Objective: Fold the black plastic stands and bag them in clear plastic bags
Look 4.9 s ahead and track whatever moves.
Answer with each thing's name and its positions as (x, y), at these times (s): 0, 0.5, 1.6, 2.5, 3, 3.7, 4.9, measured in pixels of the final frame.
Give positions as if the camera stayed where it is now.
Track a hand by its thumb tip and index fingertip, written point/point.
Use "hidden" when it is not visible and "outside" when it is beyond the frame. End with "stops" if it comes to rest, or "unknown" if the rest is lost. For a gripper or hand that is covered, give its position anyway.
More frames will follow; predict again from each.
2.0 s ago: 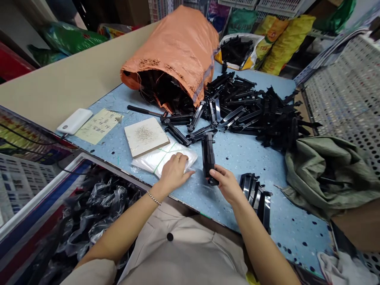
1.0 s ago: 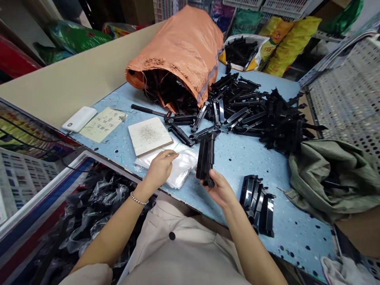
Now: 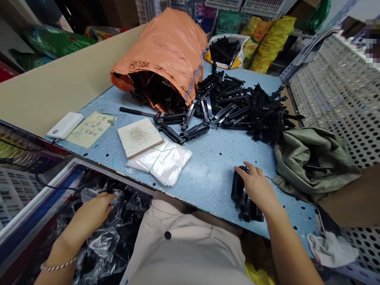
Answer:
black plastic stand: (240, 190) (212, 182) (184, 154) (124, 191) hidden hidden hidden
black plastic stand: (255, 209) (255, 209) (255, 209) (255, 209) (241, 192) (182, 154) (171, 168)
clear plastic bag: hidden (173, 162) (170, 165) (121, 188) hidden hidden hidden
clear plastic bag: hidden hidden hidden hidden hidden (169, 170) (174, 163)
left hand: (111, 204)/(118, 199) (177, 164)/(174, 167) (162, 164)/(168, 160) (136, 207)/(142, 200) (153, 182)/(149, 189) (177, 159)/(172, 163) (173, 193)/(184, 175)
right hand: (250, 180)/(235, 168) (231, 179)/(215, 168) (190, 168)/(187, 167) (199, 189)/(193, 177) (238, 201)/(250, 186) (189, 167)/(183, 166) (181, 183)/(177, 174)

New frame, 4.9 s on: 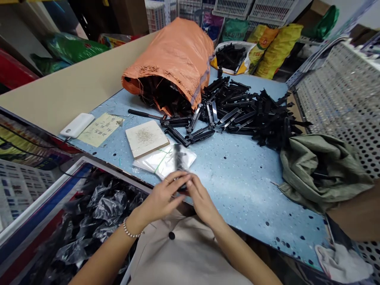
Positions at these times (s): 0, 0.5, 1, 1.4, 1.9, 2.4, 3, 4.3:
black plastic stand: (201, 135) (198, 135) (216, 148) (212, 172) (208, 168) (226, 192) (235, 192) (235, 192)
black plastic stand: hidden hidden (216, 121) (216, 121) (216, 121) (217, 118) (216, 154) (223, 151)
right hand: (187, 184)/(182, 175) (207, 139)/(199, 128) (221, 148)/(215, 155) (227, 173)/(219, 176) (214, 188)/(211, 189) (219, 130)/(223, 124) (223, 160)/(221, 152) (233, 154)/(229, 167)

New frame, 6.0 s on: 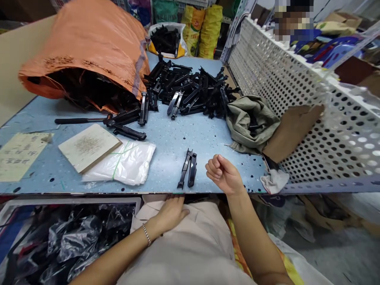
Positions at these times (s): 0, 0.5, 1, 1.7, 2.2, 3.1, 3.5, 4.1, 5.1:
black plastic stand: hidden (191, 191) (164, 160) (198, 159) stops
black plastic stand: (175, 104) (175, 104) (175, 104) (173, 112) (166, 138) (164, 142) (171, 161) (185, 158) (185, 158)
black plastic stand: hidden hidden hidden hidden (185, 90) (185, 90) (188, 94) (170, 119) (154, 150)
left hand: (188, 211)/(187, 197) (195, 201)/(200, 190) (173, 161)/(172, 159) (167, 148)/(171, 150) (167, 134)/(166, 128) (163, 136)/(165, 134) (169, 157)/(166, 158) (165, 118)/(172, 117) (162, 140)/(160, 144)
right hand: (217, 155)/(219, 167) (226, 176)/(223, 186) (175, 180)/(178, 184) (168, 110)/(169, 119) (178, 133)/(178, 132) (169, 166)/(175, 166) (188, 109)/(181, 102) (192, 141)/(190, 143) (186, 126)/(183, 127)

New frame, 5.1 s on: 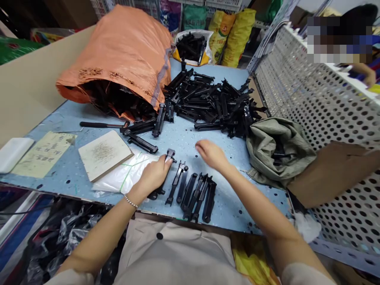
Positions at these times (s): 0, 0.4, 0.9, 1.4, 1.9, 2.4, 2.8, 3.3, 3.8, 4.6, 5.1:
black plastic stand: (162, 174) (176, 185) (179, 177) hidden hidden hidden hidden (184, 180) stops
black plastic stand: (208, 126) (203, 127) (205, 135) (186, 173) (184, 185) (179, 184) (172, 173) (175, 182) (160, 187) (137, 177) (142, 174)
left hand: (172, 161)/(169, 162) (177, 172)/(172, 176) (181, 173)/(178, 165) (190, 176)/(200, 176) (184, 182)/(190, 170) (188, 184)/(186, 164) (176, 166)/(179, 158) (176, 174)/(169, 163) unknown
right hand: (199, 147)/(196, 146) (203, 131)/(198, 127) (206, 138)/(205, 133) (194, 156)/(189, 154) (193, 167)/(189, 148) (191, 168)/(194, 165) (176, 198)/(182, 196) (218, 189)/(221, 177) (168, 206)/(169, 183) (153, 179)/(148, 180) (158, 180)/(151, 183)

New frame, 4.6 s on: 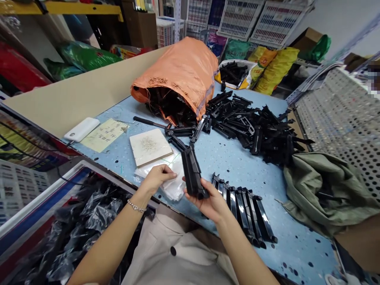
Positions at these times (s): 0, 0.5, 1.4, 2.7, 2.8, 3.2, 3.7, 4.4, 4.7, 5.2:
black plastic stand: (219, 190) (219, 190) (219, 190) (213, 198) (211, 197) (219, 187) (204, 179) (192, 174) (199, 173) (189, 173)
clear plastic bag: (174, 182) (176, 177) (175, 177) (109, 212) hidden hidden hidden hidden hidden hidden
clear plastic bag: hidden hidden hidden hidden hidden (183, 177) (181, 182) (177, 184) (179, 179) (190, 173)
left hand: (178, 175)/(171, 175) (166, 172)/(169, 171) (161, 171)/(171, 159) (117, 221)/(116, 229) (154, 198)/(154, 200) (185, 179)/(184, 179) (185, 177)/(177, 177) (182, 176)/(174, 176) (167, 175)/(175, 173) (187, 203)/(203, 186)
right hand: (198, 178)/(191, 179) (203, 180)/(192, 182) (199, 177)/(194, 179) (215, 205)/(218, 191) (213, 206)/(215, 190) (217, 195)/(214, 183) (203, 188)/(199, 184) (196, 185)/(193, 184) (201, 184)/(199, 183) (190, 190)/(193, 180)

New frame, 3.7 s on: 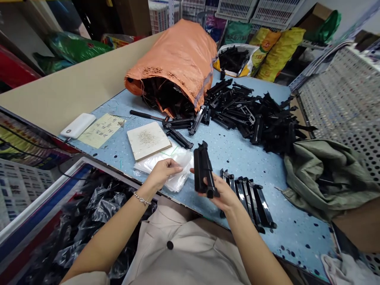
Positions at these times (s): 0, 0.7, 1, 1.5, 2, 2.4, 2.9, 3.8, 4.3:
black plastic stand: (230, 184) (230, 184) (230, 184) (230, 184) (228, 192) (220, 194) (202, 177) (214, 169) (217, 184)
black plastic stand: (203, 169) (190, 165) (197, 164) (187, 165) hidden hidden hidden hidden hidden
clear plastic bag: (180, 173) (176, 176) (178, 171) (188, 164) (81, 233) hidden hidden hidden hidden
clear plastic bag: hidden hidden hidden hidden hidden (183, 172) (179, 176) (187, 170) (194, 167)
left hand: (184, 169)/(176, 169) (181, 168)/(172, 168) (165, 167)/(174, 165) (186, 193)/(201, 176) (90, 230)/(89, 236) (186, 189)/(186, 185) (188, 173)/(179, 173) (178, 170)/(179, 171) (192, 180)/(205, 164)
right hand: (202, 179)/(197, 175) (194, 176)/(192, 175) (200, 175)/(198, 173) (189, 181)/(192, 171) (233, 197)/(236, 192) (225, 199)/(225, 190) (201, 182)/(196, 180) (210, 176)/(207, 176) (213, 188)/(207, 184)

